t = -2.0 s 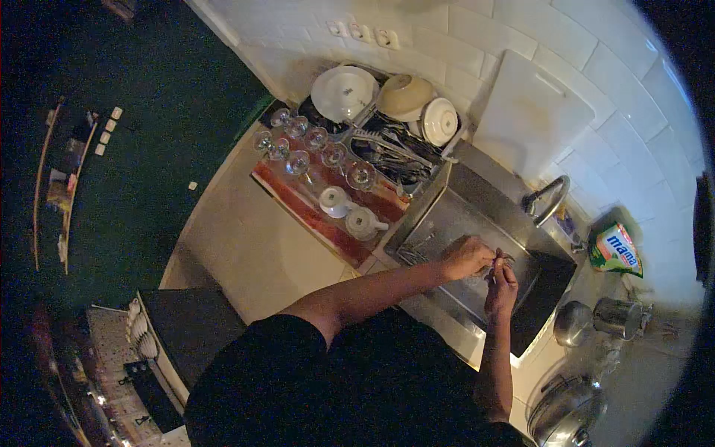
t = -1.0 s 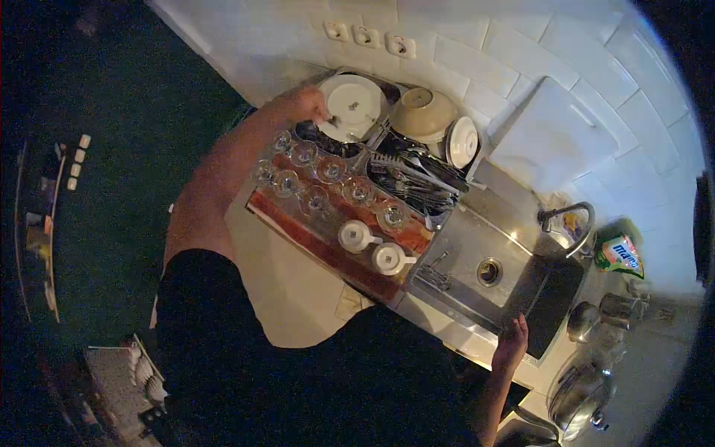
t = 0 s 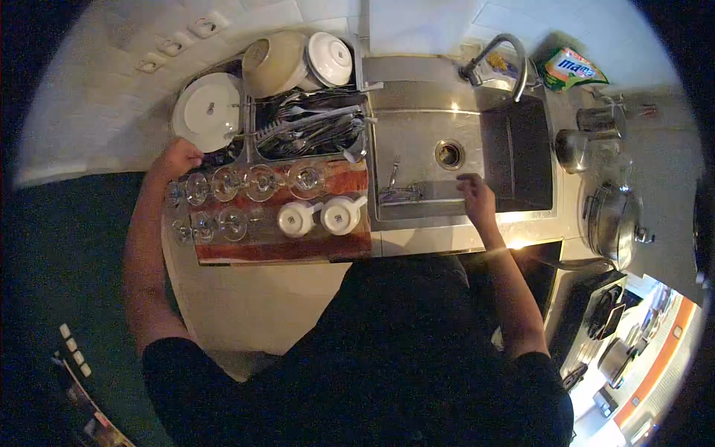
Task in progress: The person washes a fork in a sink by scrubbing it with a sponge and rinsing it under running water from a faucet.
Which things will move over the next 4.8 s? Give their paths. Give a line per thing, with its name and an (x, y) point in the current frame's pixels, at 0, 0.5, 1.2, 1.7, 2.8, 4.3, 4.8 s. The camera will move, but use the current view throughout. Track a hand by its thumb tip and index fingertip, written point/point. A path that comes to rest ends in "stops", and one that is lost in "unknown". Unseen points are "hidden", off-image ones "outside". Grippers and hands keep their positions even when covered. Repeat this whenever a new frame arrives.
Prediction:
pair of small metal forks: (394, 177) (394, 177) (405, 151) (414, 150) (469, 149) (482, 122) (475, 127)
metal faucet lever: (473, 77) (473, 77) (473, 77) (473, 77) (491, 81) stops
left hand: (198, 162)/(200, 156) (166, 207)/(165, 198) (283, 274)/(286, 279) (433, 160)/(414, 137) (468, 125)/(470, 132) (479, 111)/(479, 114) (465, 114)/(462, 122)
right hand: (463, 184)/(462, 177) (397, 188)/(395, 181) (399, 158)/(403, 149) (419, 150)/(419, 143) (503, 87)/(491, 85) (491, 125)/(483, 123) (485, 112)/(477, 116)

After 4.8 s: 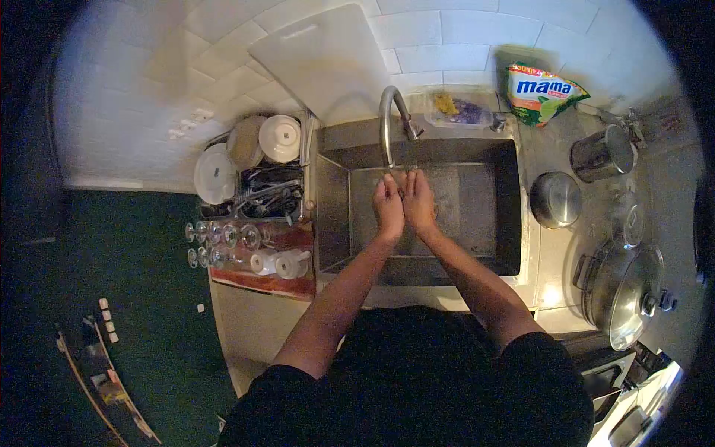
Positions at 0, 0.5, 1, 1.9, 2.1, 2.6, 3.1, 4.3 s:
left hand: (390, 177)/(395, 184) (386, 176)/(401, 184) (394, 173)/(408, 171) (385, 186)/(395, 193) (379, 186)/(392, 191) (400, 175)/(412, 173) (392, 179)/(402, 177) (404, 182)/(416, 184)
right hand: (409, 173)/(410, 177) (419, 174)/(416, 175) (411, 171)/(413, 168) (409, 173)/(407, 183) (402, 177)/(404, 180) (418, 172)/(414, 175) (416, 177)/(414, 182) (434, 155)/(425, 129)

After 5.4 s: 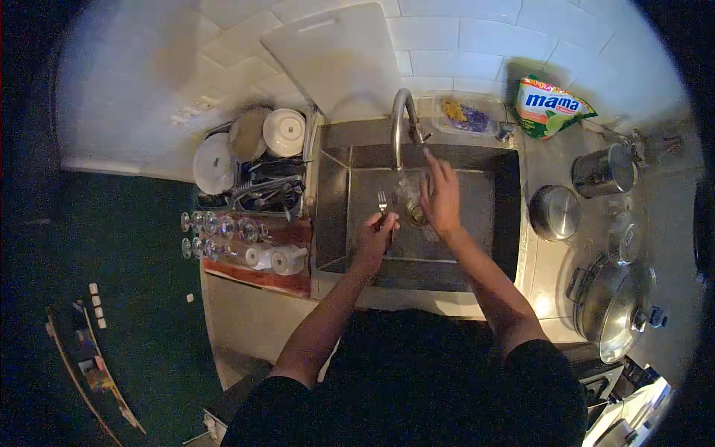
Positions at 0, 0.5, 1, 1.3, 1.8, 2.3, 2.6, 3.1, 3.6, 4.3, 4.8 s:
pair of small metal forks: (384, 215) (371, 223) (368, 231) (374, 234) (373, 229) (379, 231) (377, 230) (382, 232) (385, 241) (366, 220) (370, 226)
yellow sponge: (451, 110) (451, 110) (446, 111) (443, 111) (459, 163) (403, 216) (395, 224) (406, 204) (397, 235) (414, 206) (386, 212)
left hand: (393, 215)/(397, 221) (377, 224)/(384, 228) (377, 236)/(381, 237) (379, 238)/(382, 237) (381, 237)/(380, 238) (388, 238)/(389, 235) (388, 239)/(387, 236) (382, 240)/(379, 235) (381, 247)/(383, 239) (369, 228)/(367, 226) (376, 231)/(376, 233)
right hand: (423, 178)/(428, 153) (434, 165)/(429, 136) (450, 112)/(446, 103) (439, 107)/(440, 104) (454, 161)/(460, 159) (406, 232)/(403, 220) (397, 237)/(395, 224) (411, 197)/(405, 194) (400, 229)/(393, 231) (421, 207)/(417, 204) (396, 232)/(382, 216)

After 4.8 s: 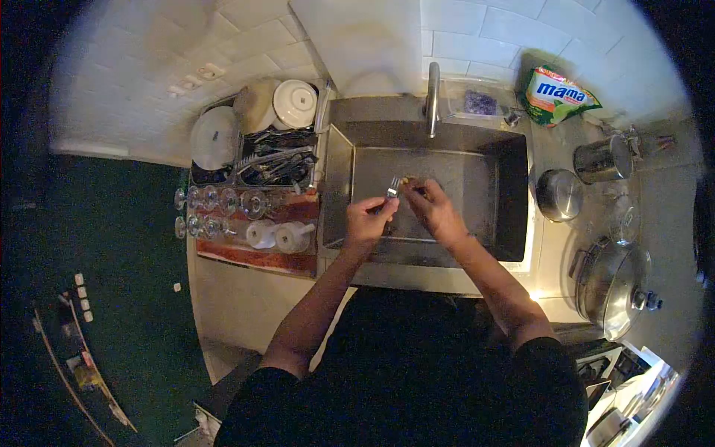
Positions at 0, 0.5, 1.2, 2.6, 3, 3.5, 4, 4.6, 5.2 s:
pair of small metal forks: (390, 198) (393, 188) (404, 179) (402, 180) (379, 169) (408, 200) (414, 188) (420, 186) (423, 192)
yellow sponge: (407, 183) (401, 183) (412, 177) (417, 199) (424, 207) (423, 177) (448, 174) (463, 176) (452, 181)
left hand: (397, 203)/(395, 206) (396, 191)/(391, 193) (405, 185)/(398, 178) (406, 176)/(399, 175) (368, 160)/(363, 162) (405, 188)/(399, 183) (412, 199)/(407, 189) (409, 190)/(402, 181) (420, 198)/(419, 186)
right hand: (416, 204)/(404, 187) (407, 186)/(397, 182) (415, 181)/(410, 184) (420, 189)/(412, 199) (427, 203)/(428, 204) (418, 183)/(419, 167) (436, 169)/(434, 177) (453, 168)/(450, 178) (442, 174)/(439, 186)

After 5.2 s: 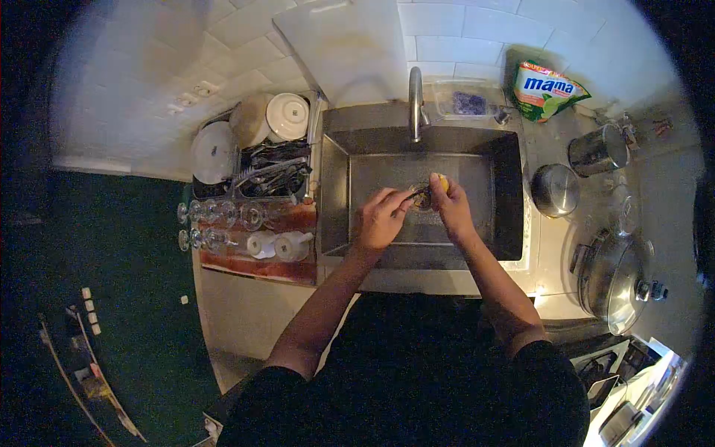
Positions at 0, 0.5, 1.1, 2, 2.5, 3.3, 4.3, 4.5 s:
yellow sponge: (442, 183) (419, 188) (435, 172) (421, 184) (413, 193) (424, 194) (425, 183) (411, 189)
left hand: (410, 202)/(408, 190) (411, 206)/(408, 203) (410, 202)/(409, 199) (408, 209)/(405, 204) (409, 214)/(407, 209) (404, 209)/(401, 205) (406, 205)/(403, 201) (409, 205)/(406, 200)
right hand: (432, 177)/(430, 189) (426, 190)/(427, 171) (438, 175)/(439, 165) (430, 178)/(413, 178) (431, 177)/(401, 186) (436, 184)/(419, 193) (436, 179)/(426, 177) (419, 187)/(405, 190)

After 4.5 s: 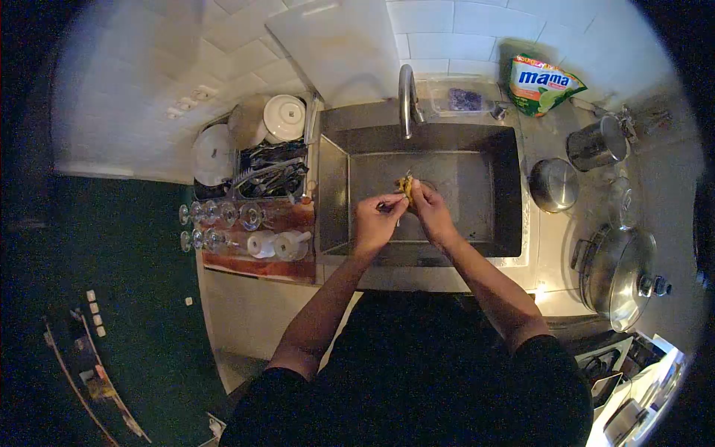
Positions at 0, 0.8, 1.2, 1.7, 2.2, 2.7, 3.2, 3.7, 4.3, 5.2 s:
pair of small metal forks: (402, 196) (405, 189) (408, 187) (411, 193) (412, 191) (403, 186) (402, 185) (401, 185) (394, 185) (369, 185)
yellow sponge: (407, 187) (412, 195) (420, 203) (417, 203) (417, 205) (414, 205) (416, 207) (416, 206) (415, 209) (398, 200)
left hand: (404, 203)/(401, 197) (409, 184)/(406, 178) (406, 182)/(404, 175) (414, 188)/(411, 180) (411, 187)/(409, 180) (399, 181)/(395, 175) (398, 182)/(395, 175) (397, 182)/(392, 175) (386, 179)/(384, 174) (358, 175)/(364, 169)
right hand: (414, 184)/(401, 187) (415, 188)/(421, 200) (425, 195)/(420, 204) (419, 195)/(415, 201) (418, 197)/(418, 205) (416, 198)/(416, 207) (416, 199)/(416, 210) (417, 199)/(416, 212) (415, 201)/(414, 209) (405, 196)/(397, 193)

